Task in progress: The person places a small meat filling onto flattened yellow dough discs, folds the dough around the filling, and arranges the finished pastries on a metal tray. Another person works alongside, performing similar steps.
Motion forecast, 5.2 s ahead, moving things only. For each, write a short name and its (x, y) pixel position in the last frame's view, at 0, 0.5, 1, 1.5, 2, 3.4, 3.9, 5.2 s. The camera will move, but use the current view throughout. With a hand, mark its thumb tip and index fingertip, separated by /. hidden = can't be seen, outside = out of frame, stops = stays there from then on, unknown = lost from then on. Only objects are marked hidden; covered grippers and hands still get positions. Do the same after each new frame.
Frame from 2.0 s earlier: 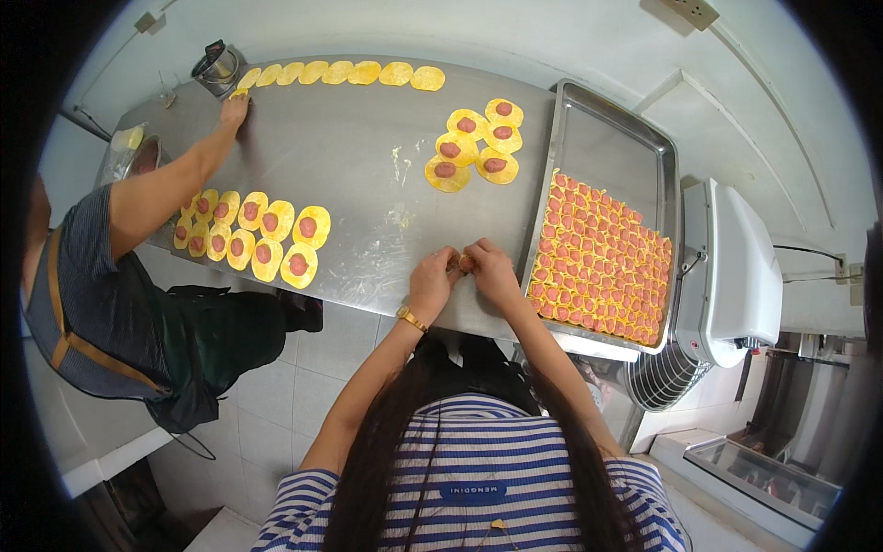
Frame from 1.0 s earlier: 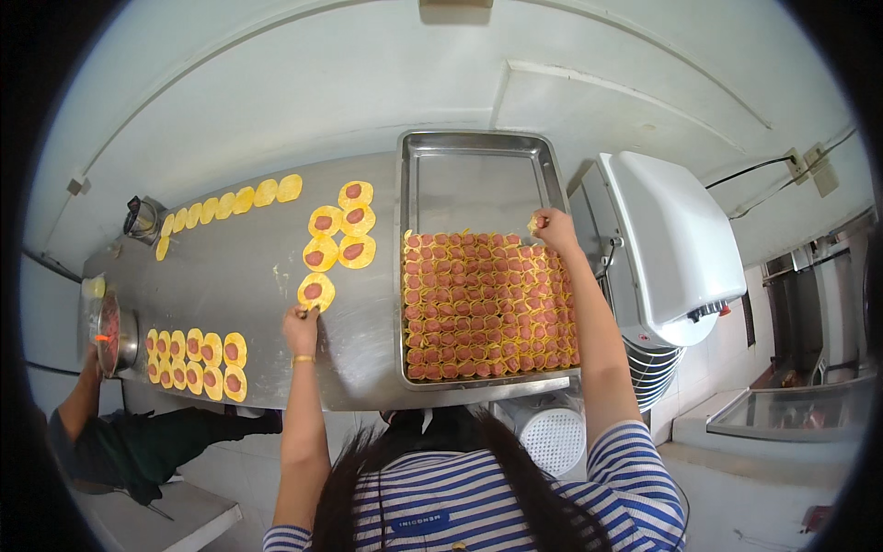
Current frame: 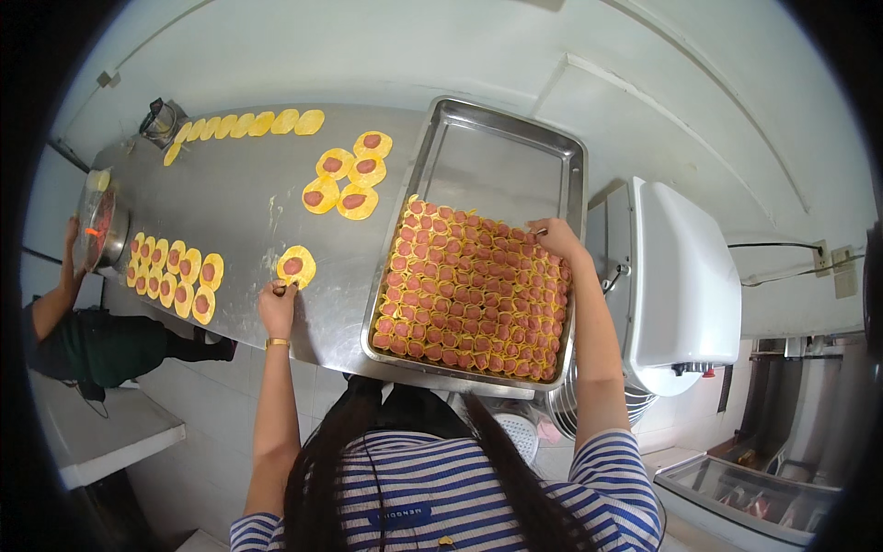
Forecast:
yellow dough wrapper with meat filling: (295, 266) (300, 265) (302, 272) (312, 268) (315, 273) (320, 299) (324, 303) (325, 291)
left hand: (292, 285)/(282, 285) (293, 278)/(287, 279) (298, 289)/(291, 270) (303, 275)/(306, 263) (310, 274)/(315, 268) (327, 306)/(321, 290) (335, 310)/(327, 300) (331, 299)/(325, 285)
right hand: (541, 236)/(528, 226) (548, 238)/(535, 224) (341, 287)/(348, 281) (333, 271)/(337, 258) (329, 274)/(332, 266) (341, 294)/(330, 277) (344, 302)/(335, 289) (348, 292)/(337, 277)

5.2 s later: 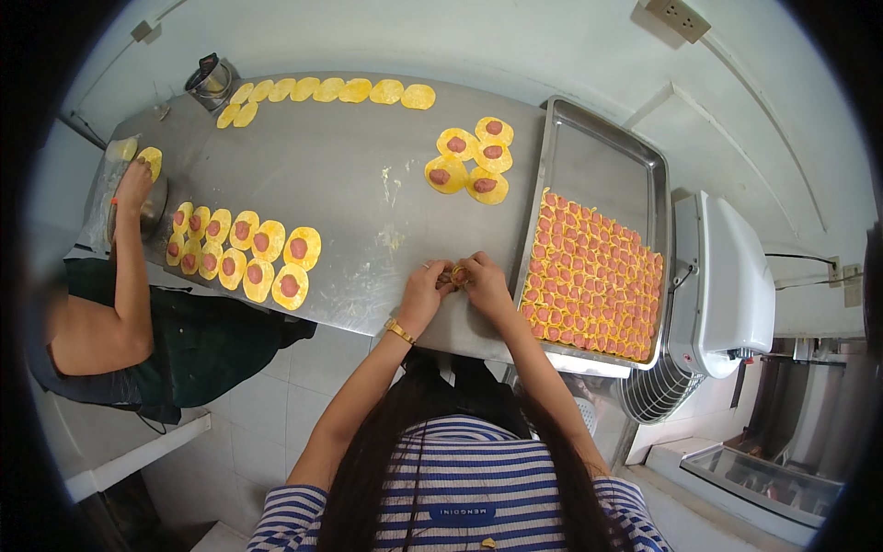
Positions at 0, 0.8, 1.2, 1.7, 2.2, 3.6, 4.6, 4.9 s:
yellow dough wrapper with meat filling: (455, 275) (486, 267) (649, 241) (627, 236) (632, 240) hidden hidden hidden
yellow dough wrapper with meat filling: (444, 174) (444, 174) (436, 175) (436, 237) (433, 237) (440, 252) (446, 248) (447, 247)
left hand: (452, 283)/(448, 269) (423, 207)/(417, 206) (416, 191)/(406, 192) (409, 258)/(402, 256) (409, 258)/(402, 257) (420, 258)/(428, 248) (432, 252)/(433, 247) (434, 256)/(431, 247)
right hand: (469, 276)/(460, 261) (495, 276)/(485, 258) (647, 247)/(649, 233) (631, 242)/(624, 230) (640, 243)/(630, 230) (456, 252)/(457, 245) (459, 248)/(457, 240) (459, 257)/(457, 246)

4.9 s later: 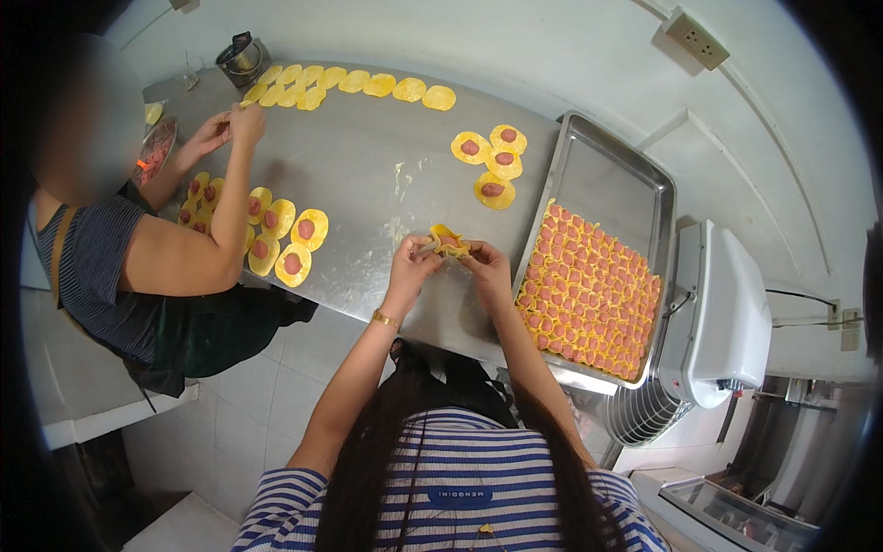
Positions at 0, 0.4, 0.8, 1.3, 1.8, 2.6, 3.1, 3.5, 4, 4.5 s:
yellow dough wrapper with meat filling: (448, 244) (452, 269) (453, 277) (459, 281) (456, 281) (462, 279) (460, 277) (462, 277) (667, 273) (639, 259)
yellow dough wrapper with meat filling: (494, 190) (494, 190) (494, 190) (494, 190) (494, 190) (494, 190) (494, 190) (494, 190) (488, 189) (474, 233)
left hand: (435, 253)/(434, 243) (439, 274)/(440, 263) (453, 285)/(446, 269) (453, 288)/(453, 275) (458, 289)/(452, 277) (456, 288)/(453, 276) (456, 282)/(456, 269) (437, 247)/(436, 236) (462, 196)/(450, 189) (435, 243)/(427, 239)
right hand: (459, 256)/(459, 245) (462, 277)/(461, 260) (462, 278)/(458, 267) (469, 279)/(465, 270) (471, 283)/(464, 267) (478, 280)/(471, 265) (473, 284)/(466, 267) (473, 282)/(461, 268) (662, 278)/(670, 264) (641, 264)/(637, 259)

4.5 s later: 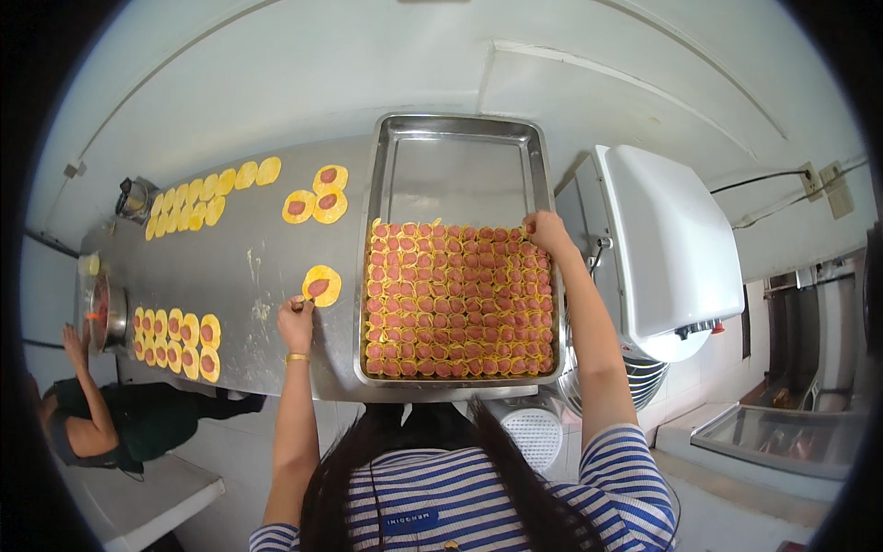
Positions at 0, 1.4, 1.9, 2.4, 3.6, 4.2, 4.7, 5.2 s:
yellow dough wrapper with meat filling: (530, 228) (538, 230) (548, 232) hidden hidden hidden hidden hidden
yellow dough wrapper with meat filling: (322, 286) (321, 287) (324, 286) (309, 293) (294, 304) (310, 339) (316, 338) (319, 339)
left hand: (308, 303)/(303, 302) (303, 298)/(301, 295) (308, 288)/(306, 288) (308, 300)/(303, 301) (305, 306)/(304, 304) (322, 340)/(315, 328) (333, 343)/(327, 330) (336, 342)/(326, 332)
right hand: (534, 232)/(528, 229) (539, 227)/(532, 224) (540, 225)/(549, 224) (357, 291)/(352, 281) (319, 306)/(322, 294) (334, 331)/(326, 319) (342, 327)/(334, 320) (344, 333)/(339, 325)

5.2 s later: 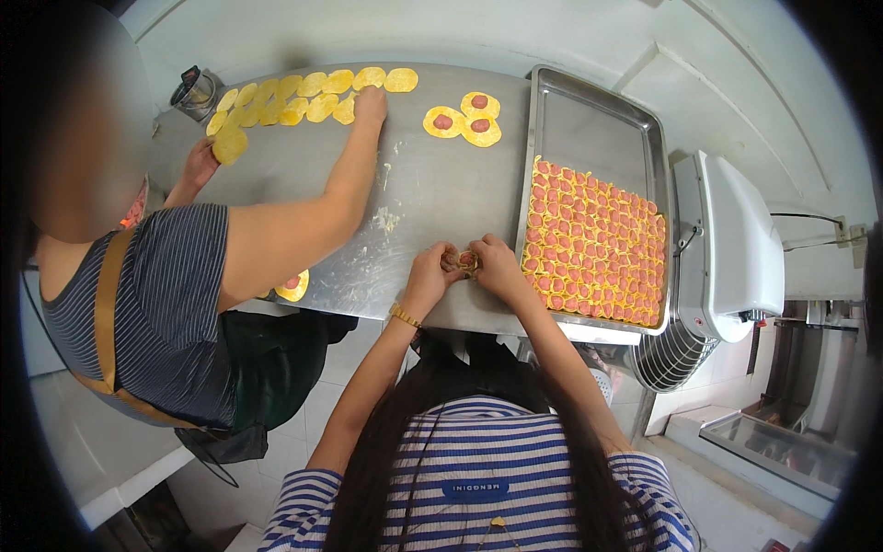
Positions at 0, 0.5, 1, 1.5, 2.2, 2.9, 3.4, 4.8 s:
yellow dough wrapper with meat filling: (462, 261) (461, 255) (461, 245) (457, 241) (667, 200) (644, 201) (646, 203) (639, 203)
yellow dough wrapper with meat filling: (443, 121) (443, 121) (443, 121) (443, 121) (437, 122) (458, 190) (466, 211) (463, 211)
left hand: (464, 269)/(454, 257) (457, 262)/(454, 247) (461, 253)/(457, 239) (450, 246)/(446, 230) (420, 138)/(401, 136) (430, 211)/(416, 207) (436, 231)/(422, 230) (426, 226)/(412, 222)
right hand: (474, 261)/(470, 251) (474, 259)/(466, 245) (473, 248)/(465, 238) (472, 245)/(461, 236) (666, 208)/(663, 189) (647, 211)/(640, 206) (650, 207)/(644, 203) (647, 205)/(636, 197)

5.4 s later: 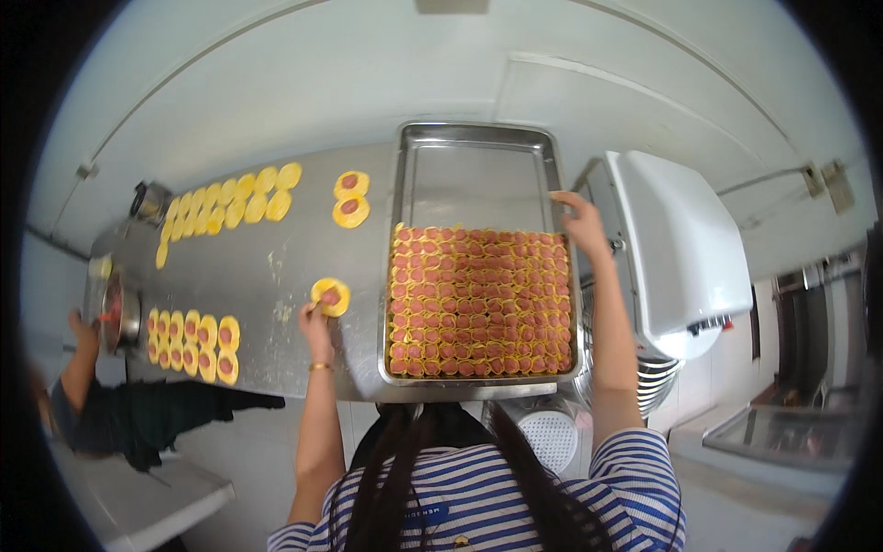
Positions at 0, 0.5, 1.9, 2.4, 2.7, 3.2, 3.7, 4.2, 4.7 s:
yellow dough wrapper with meat filling: (330, 297) (315, 314) (317, 345) (318, 354) (323, 361) (327, 358) (330, 346) (327, 342) (323, 342)
left hand: (318, 304)/(317, 300) (303, 318)/(311, 305) (323, 348)/(323, 337) (339, 356)/(331, 342) (340, 360)/(336, 347) (347, 357)/(340, 345) (351, 349)/(344, 338) (346, 344)/(340, 332) (341, 340)/(336, 329)
right hand: (563, 222)/(548, 197) (339, 307)/(340, 301) (343, 341)/(341, 323) (347, 344)/(340, 328) (354, 350)/(349, 340) (353, 351)/(349, 337) (356, 342)/(349, 329) (355, 335)/(346, 327) (357, 334)/(349, 325)

